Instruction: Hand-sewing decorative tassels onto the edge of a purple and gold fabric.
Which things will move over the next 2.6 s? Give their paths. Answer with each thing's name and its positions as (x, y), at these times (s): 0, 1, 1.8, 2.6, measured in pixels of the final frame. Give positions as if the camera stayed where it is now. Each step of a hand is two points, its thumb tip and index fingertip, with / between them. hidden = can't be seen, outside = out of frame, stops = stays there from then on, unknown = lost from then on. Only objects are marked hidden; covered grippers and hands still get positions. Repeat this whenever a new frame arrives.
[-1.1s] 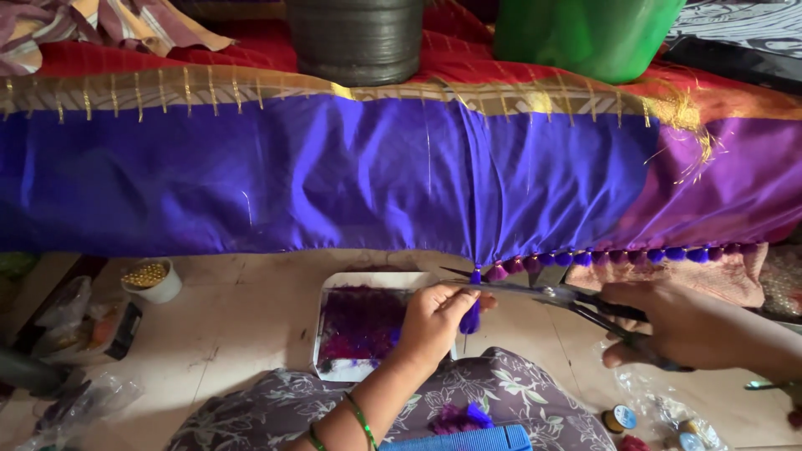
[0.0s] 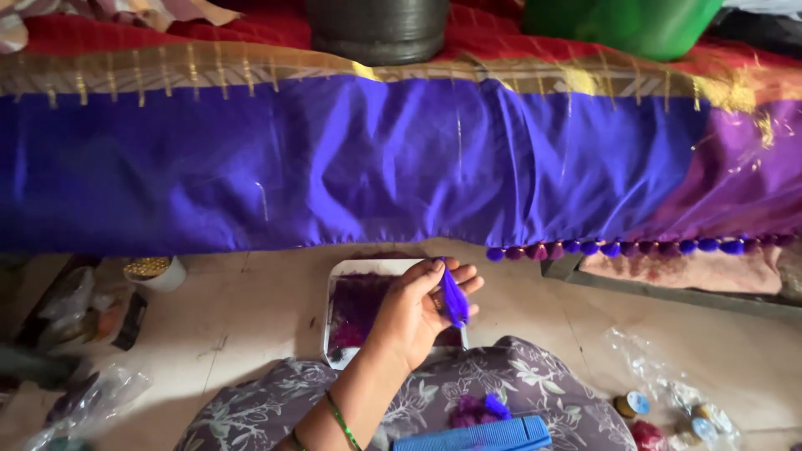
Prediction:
blue-violet thread bundle: (454, 298) (492, 326) (483, 320) (477, 304)
left hand: (438, 269)/(453, 269) (515, 255)/(515, 275) (466, 264)/(469, 256) (467, 265)/(472, 263)
right hand: (614, 436)/(599, 422) (517, 312)/(518, 304) (497, 287)/(485, 291) (495, 283)/(483, 284)

